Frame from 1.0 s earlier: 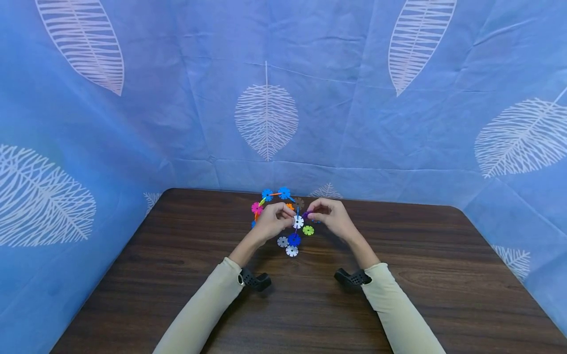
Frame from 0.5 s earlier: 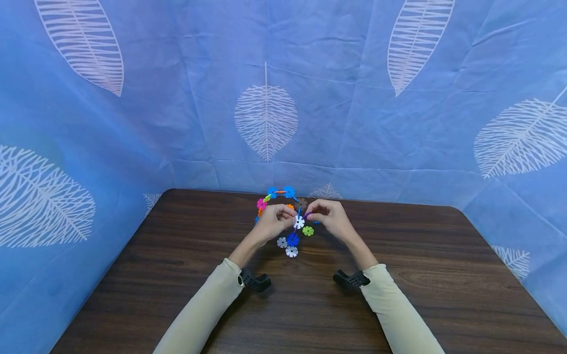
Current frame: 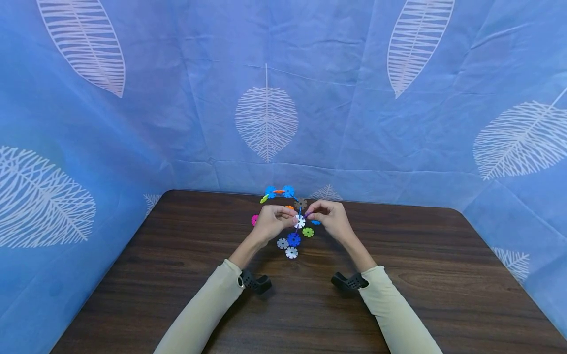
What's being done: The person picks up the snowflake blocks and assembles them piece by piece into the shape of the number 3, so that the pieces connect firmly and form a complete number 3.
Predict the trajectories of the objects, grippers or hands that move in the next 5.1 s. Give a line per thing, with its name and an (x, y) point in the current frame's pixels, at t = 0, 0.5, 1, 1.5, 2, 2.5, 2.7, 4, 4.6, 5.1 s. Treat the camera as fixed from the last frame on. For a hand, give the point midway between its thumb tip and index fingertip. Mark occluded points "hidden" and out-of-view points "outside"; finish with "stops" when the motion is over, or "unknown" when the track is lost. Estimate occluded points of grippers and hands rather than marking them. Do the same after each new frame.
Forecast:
curved multicolored snowflake block chain: (289, 191) (288, 191) (289, 191) (288, 194) (284, 198) (280, 199) (277, 195) (261, 178) (266, 181) (274, 185)
short pink, orange and blue snowflake segment: (255, 221) (255, 221) (255, 221) (255, 221) (255, 221) (255, 221) (255, 221) (256, 225) (256, 226) (265, 236)
purple snowflake block: (307, 215) (307, 215) (307, 214) (307, 215) (307, 219) (308, 215) (308, 204) (289, 179) (295, 185) (304, 189)
left hand: (305, 217) (305, 217) (304, 217) (303, 217) (275, 196) (277, 203) (275, 201) (261, 188) (266, 191) (274, 194)
right hand: (313, 214) (313, 214) (312, 214) (312, 215) (312, 217) (312, 212) (312, 201) (265, 217) (264, 219) (273, 229)

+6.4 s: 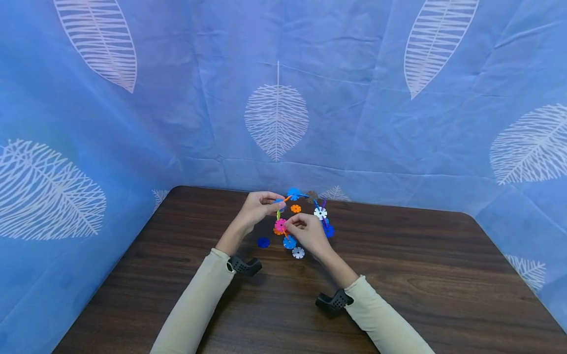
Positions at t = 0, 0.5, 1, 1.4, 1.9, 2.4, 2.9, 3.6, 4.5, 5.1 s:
purple snowflake block: (324, 204) (327, 200) (328, 194) (325, 199) (324, 187) (328, 185) (327, 190) (326, 187) (328, 192) (328, 193)

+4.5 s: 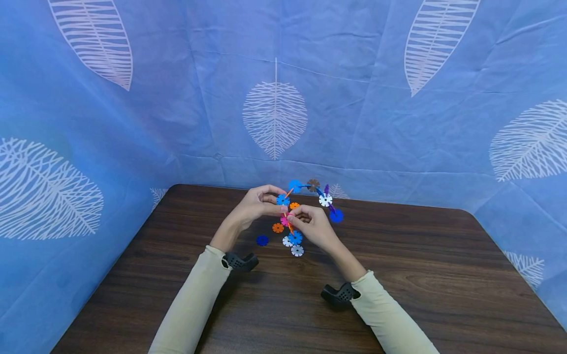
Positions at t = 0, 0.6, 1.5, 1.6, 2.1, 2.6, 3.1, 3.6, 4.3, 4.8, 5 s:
curved multicolored snowflake block chain: (295, 186) (295, 186) (302, 192) (303, 194) (305, 191) (306, 191) (302, 186) (303, 190) (304, 187) stops
short pink, orange and blue snowflake segment: (291, 228) (288, 229) (280, 228) (280, 227) (279, 226) (281, 224) (278, 232) (285, 228) (287, 226) stops
purple snowflake block: (327, 190) (327, 191) (330, 208) (331, 210) (331, 208) (331, 209) (328, 201) (330, 208) (332, 200) (333, 191) (333, 192)

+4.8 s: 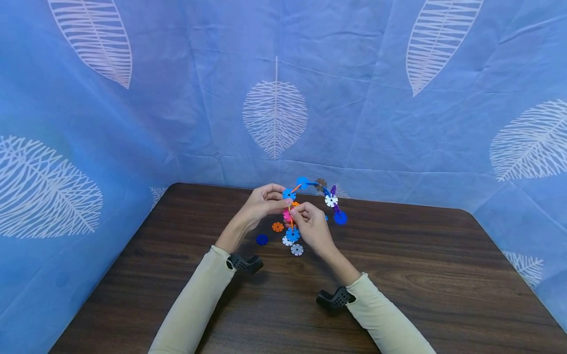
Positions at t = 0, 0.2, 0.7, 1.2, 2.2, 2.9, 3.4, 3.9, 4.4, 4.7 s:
right hand: (297, 212) (296, 212) (292, 215) stops

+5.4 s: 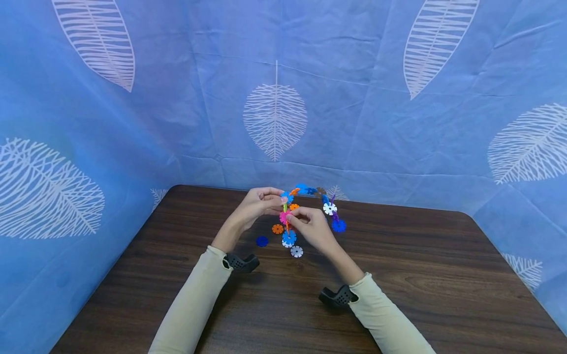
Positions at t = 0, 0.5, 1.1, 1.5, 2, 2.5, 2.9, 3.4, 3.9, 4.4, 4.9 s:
curved multicolored snowflake block chain: (302, 189) (302, 187) (302, 184) (301, 184) (301, 183) (305, 190) (303, 189) (301, 191) (297, 198) (289, 205) (283, 208)
short pink, orange and blue snowflake segment: (288, 227) (288, 229) (286, 228) (287, 228) (286, 229) (288, 230) (286, 229) (278, 227) (268, 229) (260, 232) (254, 234)
purple snowflake block: (333, 200) (333, 199) (334, 194) (334, 192) (334, 190) (335, 204) (333, 202) (328, 208) (320, 220) (312, 228) (302, 231)
left hand: (292, 197) (292, 197) (291, 197) (291, 198) (292, 199) (294, 201) (294, 200) (291, 198) (286, 202) (279, 207) (275, 211)
right hand: (293, 218) (292, 219) (292, 218) (293, 218) (293, 217) (292, 219) (292, 219) (293, 219) (323, 203) (319, 227) (309, 230)

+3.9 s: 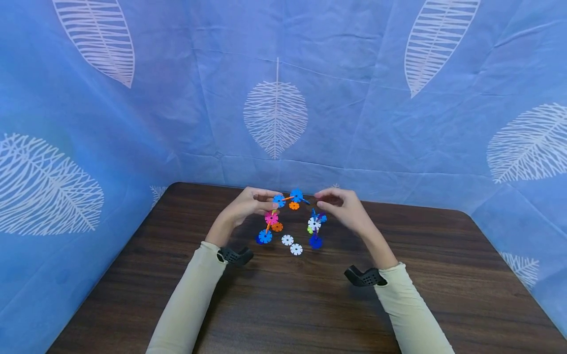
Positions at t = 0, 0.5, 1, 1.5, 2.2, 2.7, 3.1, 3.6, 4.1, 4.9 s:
curved multicolored snowflake block chain: (297, 196) (289, 203) (283, 206) (282, 208) (284, 208) (285, 208) (285, 206) stops
short pink, orange and blue snowflake segment: (268, 227) (260, 230) (254, 232) (251, 232) hidden hidden hidden hidden (241, 219) (244, 216)
purple snowflake block: (320, 218) (312, 226) (302, 229) (299, 232) (295, 228) stops
white snowflake block: (296, 249) (296, 249) (296, 249) (296, 249) (296, 249) (296, 249) (296, 249) (296, 249) (297, 250) (305, 238)
left hand: (286, 200) (279, 205) (275, 209) (275, 206) (297, 225) stops
right hand: (323, 201) (319, 225) (308, 228) (304, 229) (302, 228) (301, 226) (304, 224) (305, 247) (303, 251) (311, 236)

